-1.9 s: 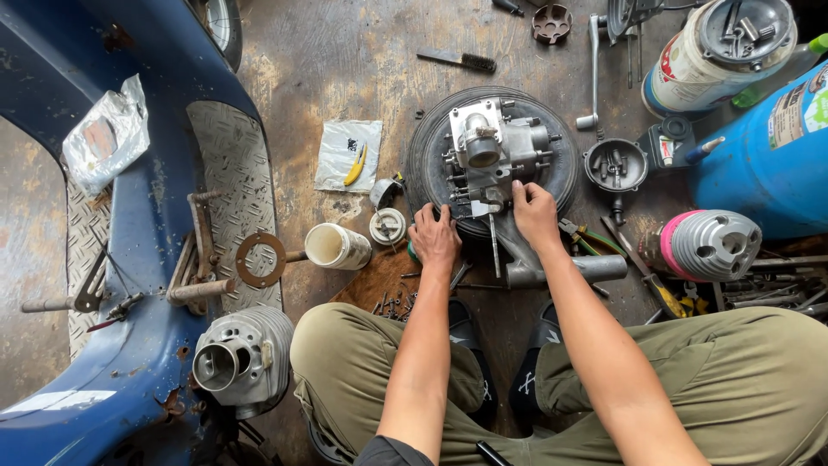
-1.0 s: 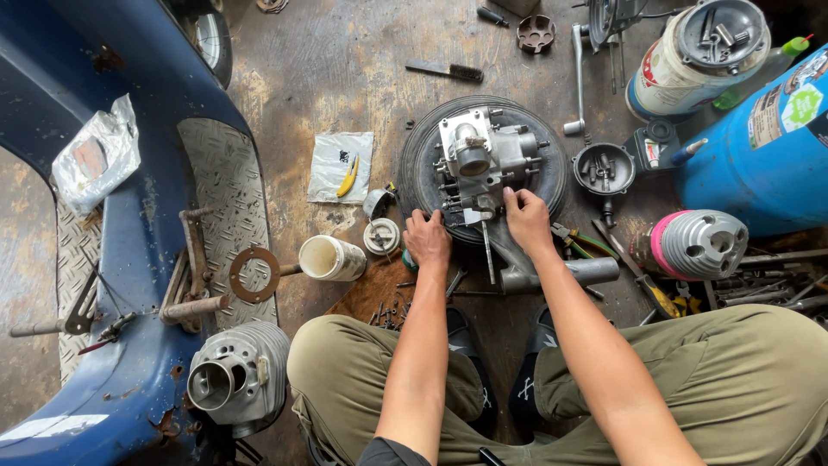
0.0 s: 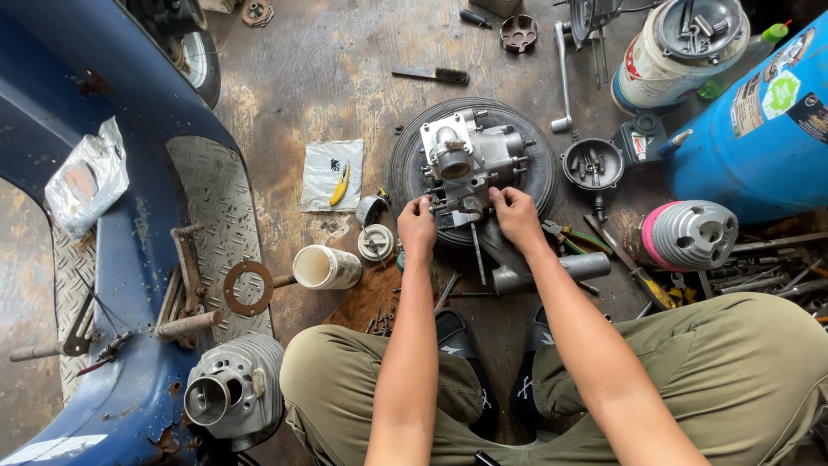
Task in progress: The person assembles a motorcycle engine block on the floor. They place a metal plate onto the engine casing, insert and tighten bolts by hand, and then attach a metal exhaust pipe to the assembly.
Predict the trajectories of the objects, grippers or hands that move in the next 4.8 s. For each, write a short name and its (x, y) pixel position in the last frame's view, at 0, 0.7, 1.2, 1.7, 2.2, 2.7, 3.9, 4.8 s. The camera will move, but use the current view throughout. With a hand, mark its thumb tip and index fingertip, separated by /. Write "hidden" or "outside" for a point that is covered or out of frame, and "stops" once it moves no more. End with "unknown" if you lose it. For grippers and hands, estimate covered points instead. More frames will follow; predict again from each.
left hand: (424, 200)/(429, 197) (420, 217)/(424, 215) (415, 214)/(426, 215) (431, 209)/(436, 207) (428, 209)/(433, 205) (429, 209)/(435, 206) (419, 205)/(430, 202) (415, 204)/(428, 202)
right hand: (494, 192)/(492, 206) (492, 197)/(491, 204) (493, 194)/(493, 212) (490, 196)/(491, 212) (491, 200)/(492, 209) (492, 196)/(493, 214) (491, 172)/(491, 187) (494, 164)/(495, 196)

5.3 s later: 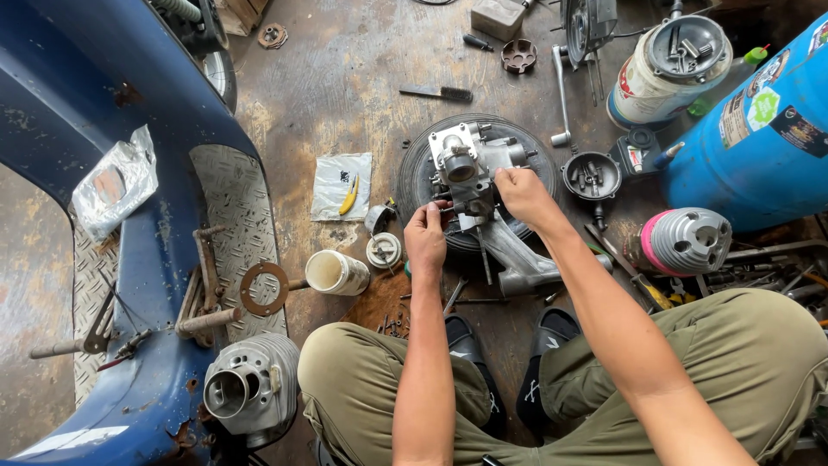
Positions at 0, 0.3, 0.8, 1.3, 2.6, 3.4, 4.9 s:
left hand: (430, 204)/(443, 202) (430, 205)/(443, 203) (432, 204)/(444, 201) (408, 200)/(411, 193) (488, 224)/(490, 221) (525, 272)/(526, 255) (542, 170)/(536, 163)
right hand: (500, 171)/(502, 198) (499, 174)/(501, 197) (500, 171)/(497, 188) (498, 208)/(506, 215) (540, 265)/(544, 266) (518, 324)/(515, 314) (534, 189)/(531, 183)

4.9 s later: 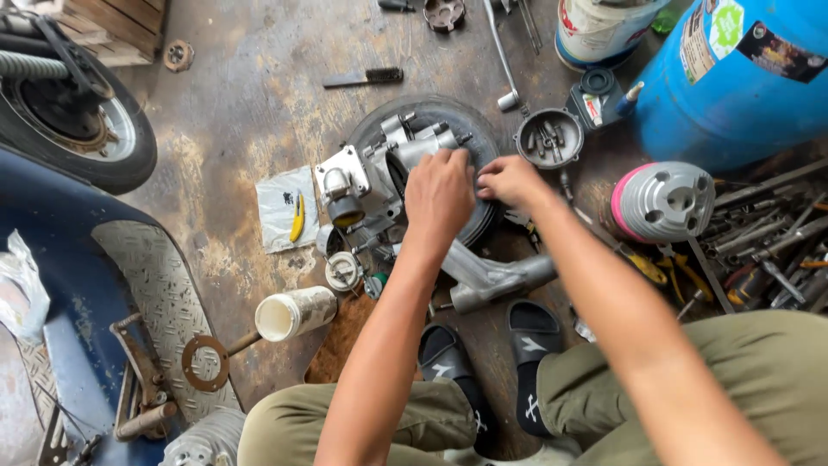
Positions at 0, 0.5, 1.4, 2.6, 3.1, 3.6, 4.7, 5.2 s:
silver engine casing with swingarm: (401, 197) (392, 198) (387, 201) (398, 202) (402, 204) (404, 204) (379, 232) (379, 232)
left hand: (469, 172)/(460, 165) (439, 151)/(440, 156) (435, 156)/(430, 158) (395, 147)/(403, 143) (400, 145)/(410, 139) (412, 137)/(421, 133) (330, 267)/(344, 269) (352, 326)/(371, 319)
right hand: (481, 180)/(479, 173) (456, 180)/(466, 171) (449, 180)/(462, 169) (459, 195)/(454, 182) (457, 188)/(450, 167) (462, 182)/(456, 166) (478, 245)/(470, 231) (440, 297)/(431, 298)

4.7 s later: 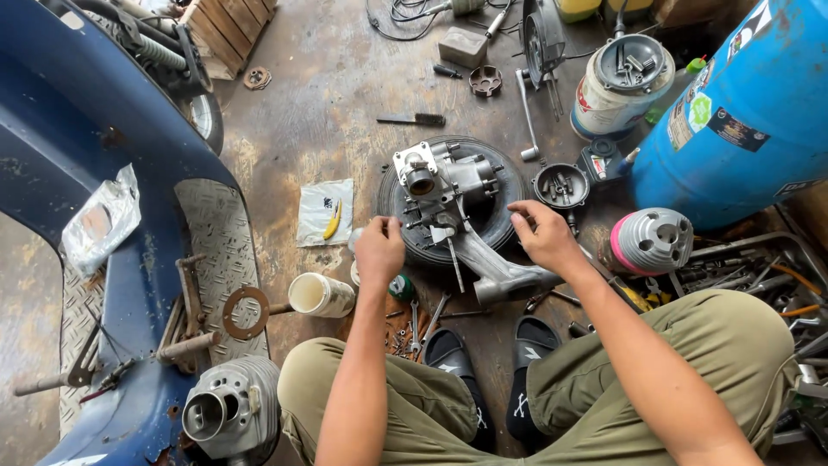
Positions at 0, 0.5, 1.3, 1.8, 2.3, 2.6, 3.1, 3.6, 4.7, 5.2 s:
left hand: (395, 220)/(401, 228) (393, 282)/(409, 279) (376, 264)/(384, 260) (419, 221)/(420, 221) (407, 220)/(415, 219) (411, 221)/(417, 223) (412, 225)/(417, 221) (409, 222)/(417, 225) (410, 221)/(417, 223) (406, 215)/(415, 233)
right hand: (515, 219)/(509, 210) (485, 248)/(475, 252) (425, 338)/(427, 331) (488, 244)/(477, 246) (486, 241)/(475, 226) (476, 245)/(468, 218) (485, 240)/(479, 219) (496, 247)/(491, 231) stops

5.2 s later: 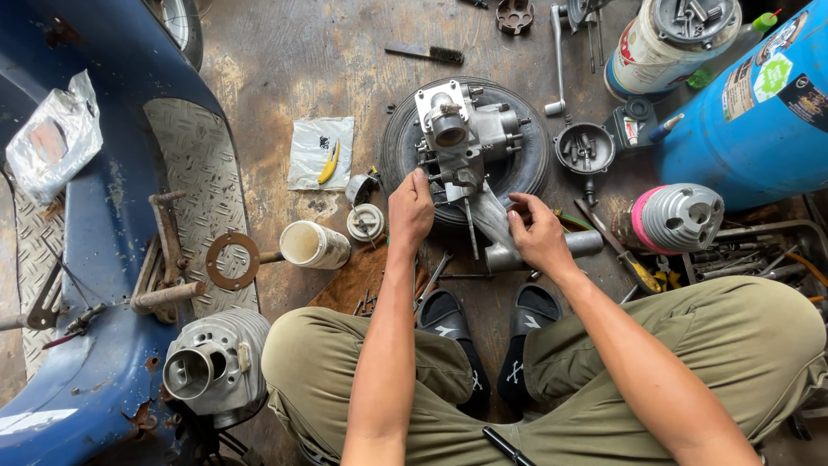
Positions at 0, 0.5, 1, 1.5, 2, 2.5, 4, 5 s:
left hand: (419, 171)/(426, 192) (426, 179)/(429, 179) (423, 179)/(430, 182) (418, 176)/(427, 202) (427, 182)/(428, 181) (420, 178)/(428, 194) (479, 199)/(434, 195) (479, 176)/(457, 196)
right hand: (512, 217)/(508, 199) (512, 216)/(508, 199) (512, 216)/(510, 199) (510, 216)/(508, 198) (510, 217)/(508, 199) (510, 216)/(507, 199) (465, 223)/(484, 220) (461, 241)/(479, 223)

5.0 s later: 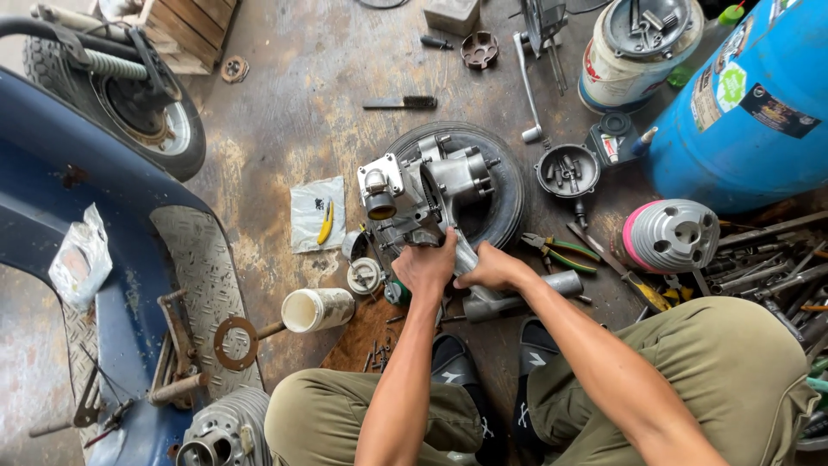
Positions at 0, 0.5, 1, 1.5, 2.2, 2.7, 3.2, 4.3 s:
silver engine casing with swingarm: (427, 205) (435, 211) (437, 214) (436, 224) (432, 228) (435, 230) (447, 209) (451, 196)
left hand: (450, 229)/(436, 249) (455, 236)/(427, 250) (453, 235)/(422, 251) (454, 246)/(410, 251) (445, 247)/(409, 253) (442, 254)/(416, 260) (444, 233)/(411, 236) (411, 208)/(399, 200)
right hand: (452, 289)/(472, 264) (439, 299)/(463, 279) (450, 262)/(462, 281) (500, 194)/(502, 216) (486, 200)/(491, 216) (482, 209)/(491, 223) (500, 195)/(500, 206) (493, 217)/(506, 226)

